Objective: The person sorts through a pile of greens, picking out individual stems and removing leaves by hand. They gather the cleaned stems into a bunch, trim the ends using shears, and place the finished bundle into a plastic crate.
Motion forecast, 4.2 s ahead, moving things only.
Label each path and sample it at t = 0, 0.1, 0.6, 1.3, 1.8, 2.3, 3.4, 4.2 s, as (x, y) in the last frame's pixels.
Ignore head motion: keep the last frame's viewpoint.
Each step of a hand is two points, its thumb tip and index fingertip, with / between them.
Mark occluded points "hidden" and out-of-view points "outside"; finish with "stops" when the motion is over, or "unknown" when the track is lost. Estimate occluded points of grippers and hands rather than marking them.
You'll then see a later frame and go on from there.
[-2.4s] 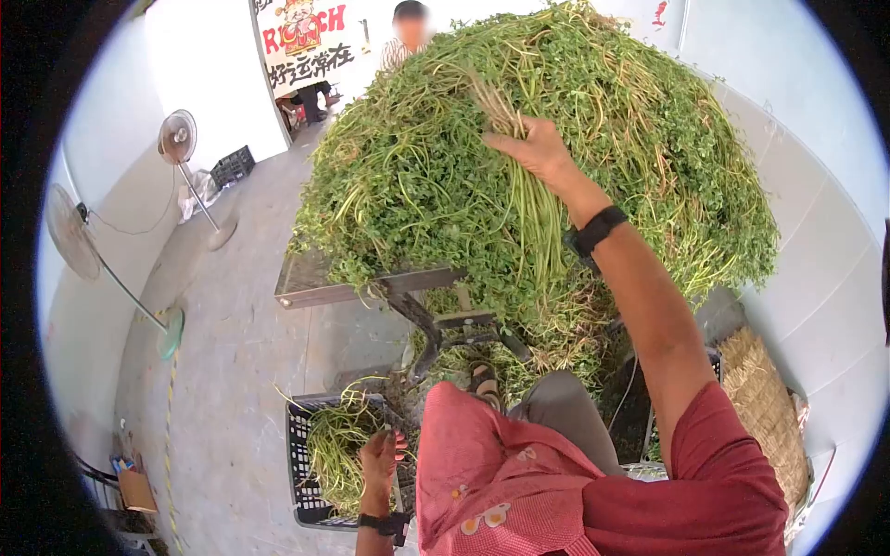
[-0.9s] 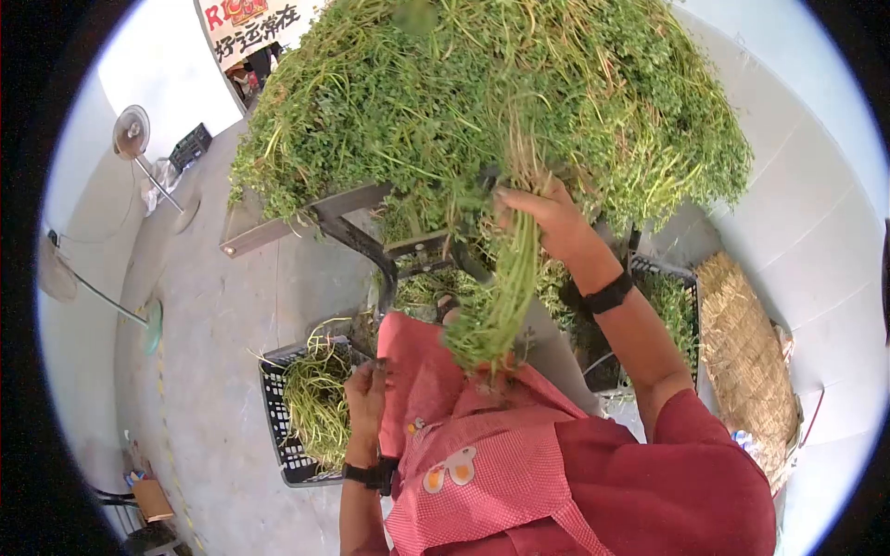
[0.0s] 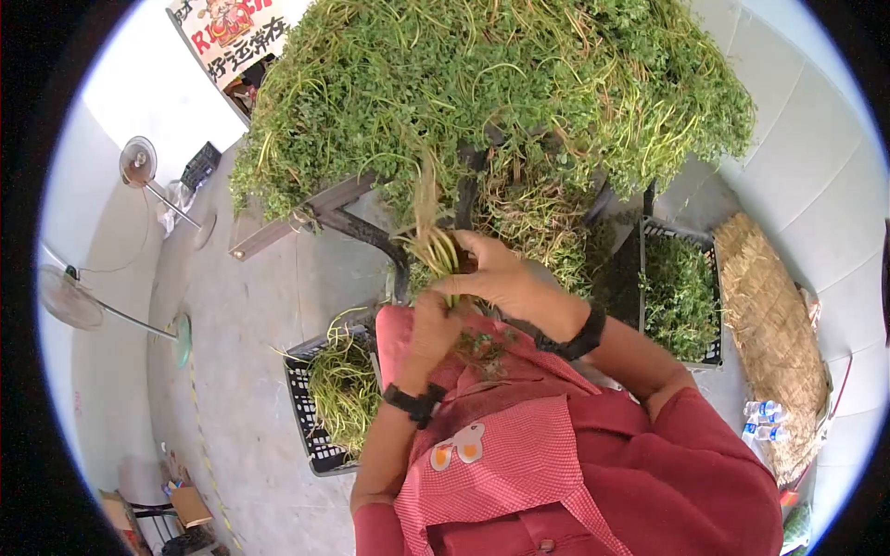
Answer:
large bunch of leafy greens with roots: (448, 271) (448, 270) (443, 294) (502, 331) (515, 339) (506, 350) (497, 345) (495, 349)
small bunch of green stems: hidden hidden hidden hidden hidden (487, 321) (234, 321) (352, 294)
left hand: (466, 307)/(453, 281) (442, 299)/(439, 277) (457, 313)/(449, 308) (509, 340)/(512, 340) (519, 353)/(521, 342) (487, 317)/(490, 313) (121, 312)/(141, 288) (331, 283)/(371, 270)
right hand: (438, 281)/(436, 244) (446, 286)/(436, 247) (529, 276)/(525, 282) (566, 214)/(564, 210) (531, 310)/(517, 301) (536, 319)/(524, 306) (558, 315)/(553, 315) (556, 314)/(557, 307)

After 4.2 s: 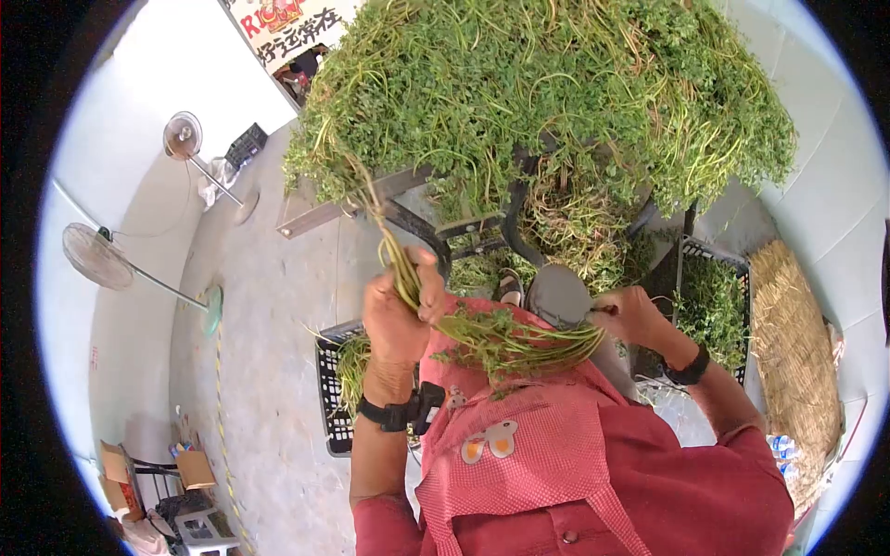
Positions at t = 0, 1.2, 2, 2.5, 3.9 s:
small bunch of green stems: (406, 278) (502, 286) (505, 281) (504, 279) (498, 274)
left hand: (387, 265)/(427, 258) (492, 270)/(497, 259) (447, 267)/(455, 261) (495, 283)/(495, 279) (488, 282)/(491, 287)
right hand: (593, 320)/(595, 314) (509, 257)/(497, 251) (521, 243)/(516, 239) (510, 245)/(505, 246) (506, 257)/(510, 261)

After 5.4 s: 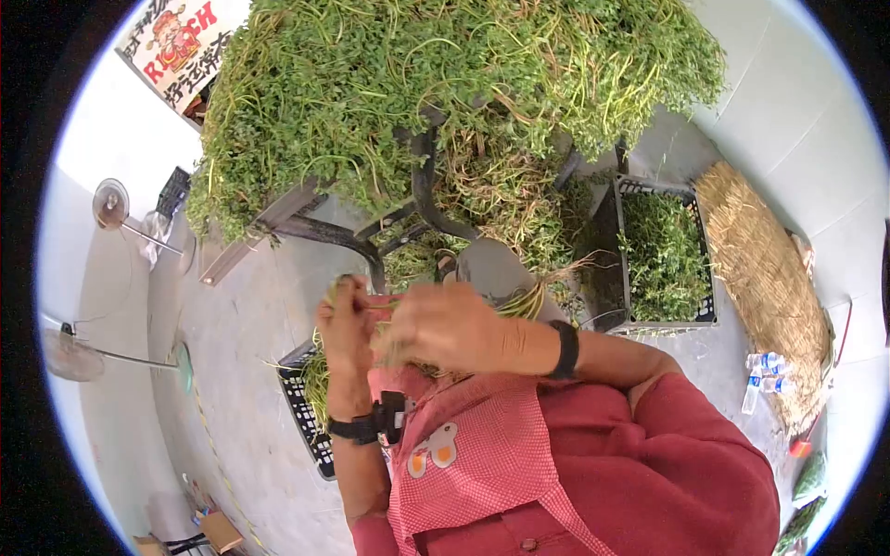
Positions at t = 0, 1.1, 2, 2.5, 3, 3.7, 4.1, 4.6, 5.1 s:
small bunch of green stems: (364, 303) (288, 339) (357, 370) (366, 362) (380, 343) (383, 338) (371, 337) (367, 330) (372, 323)
left hand: (352, 279)/(361, 282) (173, 348)/(192, 348) (217, 338)/(244, 364) (234, 327)/(264, 353) (246, 310)/(269, 329) (260, 309)/(280, 325) (242, 323)/(264, 337) (254, 320)/(276, 331) (273, 316)/(293, 325)
right hand: (406, 339)/(395, 326) (468, 370)/(449, 350) (426, 203)/(411, 189) (390, 331)/(378, 321) (407, 272)/(396, 279) (406, 262)/(416, 266) (439, 293)/(435, 291) (420, 349)/(407, 333) (422, 314)/(429, 298)

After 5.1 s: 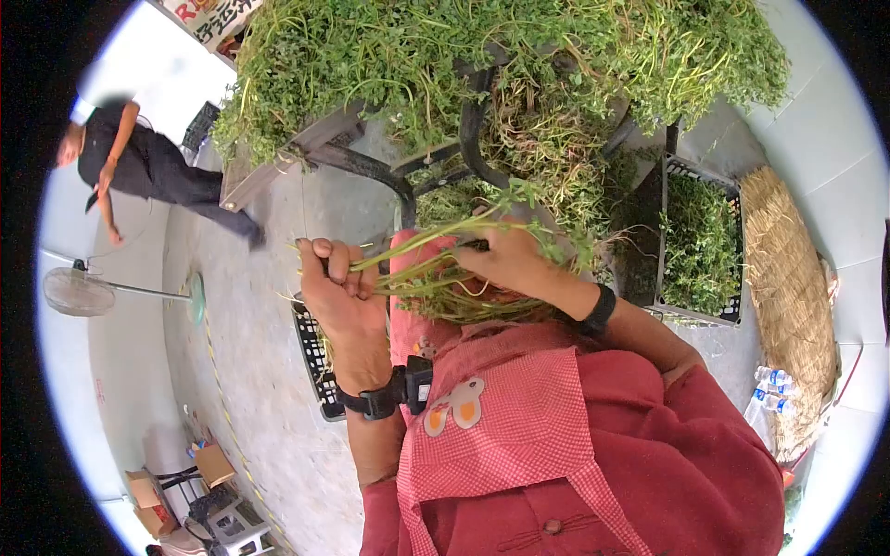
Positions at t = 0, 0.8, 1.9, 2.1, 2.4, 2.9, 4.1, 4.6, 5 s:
small bunch of green stems: (410, 259) (411, 262) (396, 269) (397, 270) (387, 265) (369, 255) (381, 264) (406, 252) (401, 253)
left hand: (299, 241)/(320, 252) (277, 240)/(299, 257) (262, 253)/(281, 267) (262, 254)/(281, 266) (252, 257)/(269, 272) (254, 261)/(255, 272) (267, 259)/(266, 270) (297, 246)/(306, 256) (276, 255)/(286, 269)
right hand: (462, 256)/(471, 240) (463, 268)/(445, 250) (481, 286)/(471, 268) (480, 276)/(483, 264) (497, 220)/(503, 219) (514, 195)/(511, 209) (475, 253)/(479, 274) (490, 215)/(485, 202) (650, 131)/(647, 122)

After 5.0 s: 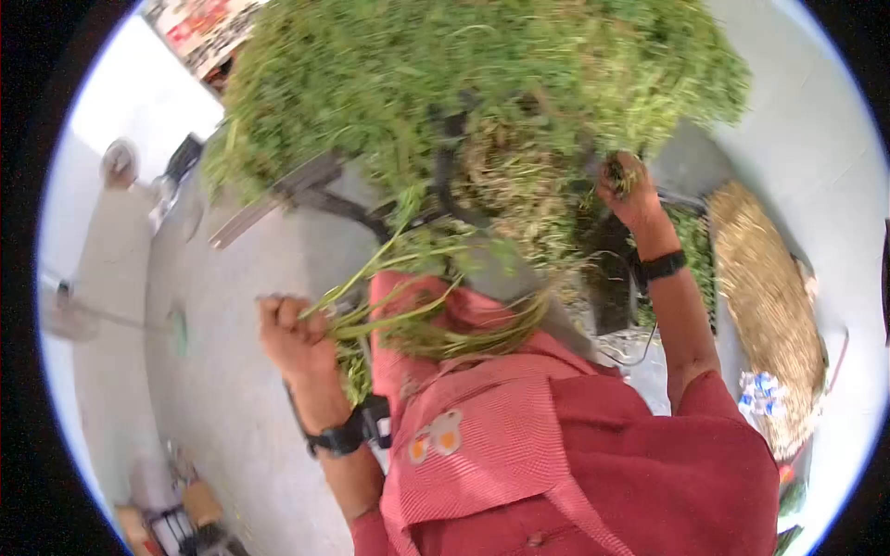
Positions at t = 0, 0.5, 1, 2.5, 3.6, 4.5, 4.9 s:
small bunch of green stems: (382, 292) (395, 314) (418, 310) (418, 301) (417, 300) (415, 304) (417, 309)
left hand: (266, 293)/(276, 307) (277, 284)/(294, 293) (299, 269)/(320, 271) (309, 266)/(334, 269) (316, 273)/(339, 276) (303, 270)/(329, 278) (304, 269)/(332, 276)
right hand: (613, 163)/(609, 154) (733, 198)/(734, 198) (544, 235)/(525, 213) (470, 264)/(470, 266) (484, 269)/(457, 289) (475, 258)/(476, 275) (486, 294)/(495, 308)

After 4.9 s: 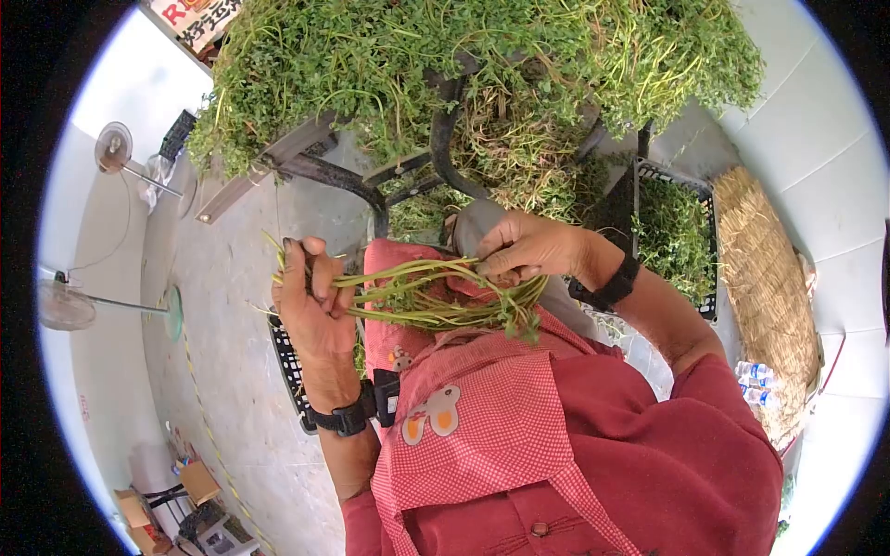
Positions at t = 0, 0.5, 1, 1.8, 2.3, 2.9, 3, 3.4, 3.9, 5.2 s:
small bunch of green stems: (406, 282) (401, 283) (397, 281) (404, 266) (352, 269) (345, 276) (345, 275) (345, 272) (375, 269) hidden
left hand: (285, 241)/(315, 247) (277, 248)/(308, 251) (277, 250)/(308, 248) (295, 248)/(331, 249) (233, 271)/(256, 270) (239, 276)/(260, 273) (240, 276)/(261, 274) (247, 280)/(261, 280) (279, 271)/(296, 273) (228, 339)/(225, 337)
right hand: (481, 267)/(491, 282) (474, 237)/(481, 255) (475, 256)/(477, 279) (489, 182)/(499, 191) (514, 216)/(514, 219) (480, 280)/(471, 268) (478, 283)/(471, 272) (481, 229)/(488, 243) (413, 285)/(398, 296) (630, 206)/(623, 206)

